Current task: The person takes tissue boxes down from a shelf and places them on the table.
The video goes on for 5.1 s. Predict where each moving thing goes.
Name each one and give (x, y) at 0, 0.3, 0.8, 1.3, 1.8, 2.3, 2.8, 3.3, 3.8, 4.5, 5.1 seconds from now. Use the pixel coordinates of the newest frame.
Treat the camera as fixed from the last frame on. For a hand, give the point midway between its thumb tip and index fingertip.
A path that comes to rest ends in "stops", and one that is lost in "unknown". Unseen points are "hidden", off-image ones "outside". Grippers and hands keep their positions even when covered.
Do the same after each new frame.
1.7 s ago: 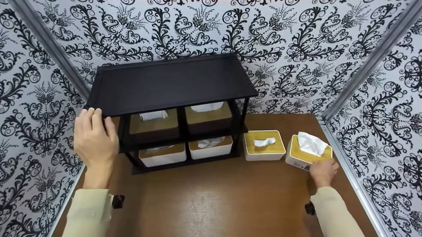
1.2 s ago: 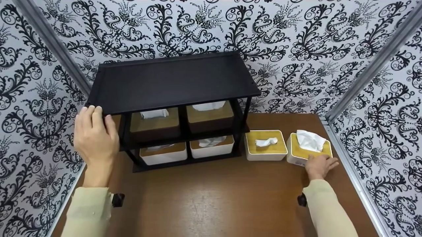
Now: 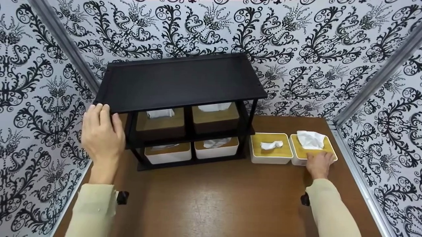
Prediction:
right hand: (318, 156) (317, 156) (306, 139) (260, 139) (237, 128) (230, 116) (221, 117) (217, 122) stops

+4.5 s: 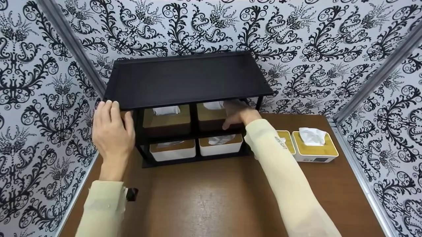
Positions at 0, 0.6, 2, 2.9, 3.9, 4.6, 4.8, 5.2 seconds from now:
dark brown tissue box with wooden lid: (218, 115) (219, 115) (222, 126) (235, 138) (256, 153) (271, 163) (274, 164) (277, 167)
right hand: (224, 121) (223, 119) (229, 130) (240, 142) (261, 156) (275, 167) (277, 168) (280, 171)

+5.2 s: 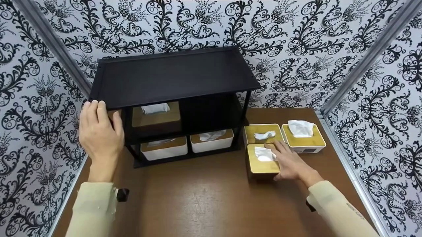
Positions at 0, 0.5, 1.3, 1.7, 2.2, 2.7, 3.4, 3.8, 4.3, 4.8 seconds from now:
right hand: (271, 164) (271, 165) (270, 166) (271, 167) (272, 168) (273, 170) (270, 167) (267, 156) (239, 157) (212, 151)

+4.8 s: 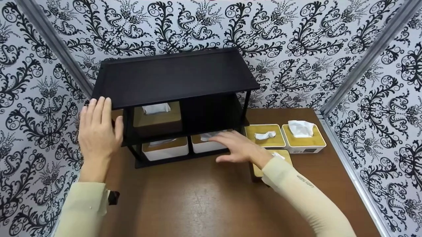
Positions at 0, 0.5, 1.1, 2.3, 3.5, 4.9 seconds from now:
dark brown tissue box with wooden lid: (158, 118) (158, 118) (158, 118) (156, 118) (157, 118) (180, 123)
right hand: (213, 151) (195, 136) (177, 119) (162, 121) (161, 119) (182, 128)

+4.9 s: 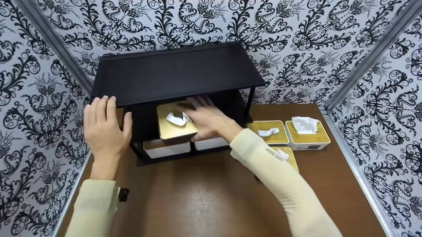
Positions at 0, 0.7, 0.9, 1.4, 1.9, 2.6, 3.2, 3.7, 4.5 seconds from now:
dark brown tissue box with wooden lid: (182, 121) (202, 133) (208, 134) (230, 142) (251, 143) (290, 143) (318, 148) (325, 155) (322, 165)
right hand: (184, 125) (206, 136) (211, 139) (233, 146) (253, 147) (292, 147) (321, 152) (330, 159) (324, 164)

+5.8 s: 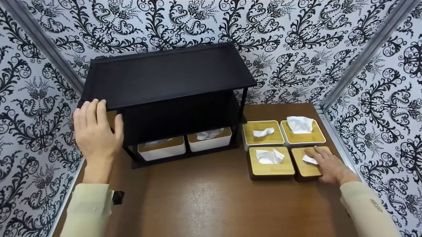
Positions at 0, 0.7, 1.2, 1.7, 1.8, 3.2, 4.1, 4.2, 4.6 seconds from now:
right hand: (313, 164) (284, 154) (244, 161) (227, 149) (225, 146) (210, 139) stops

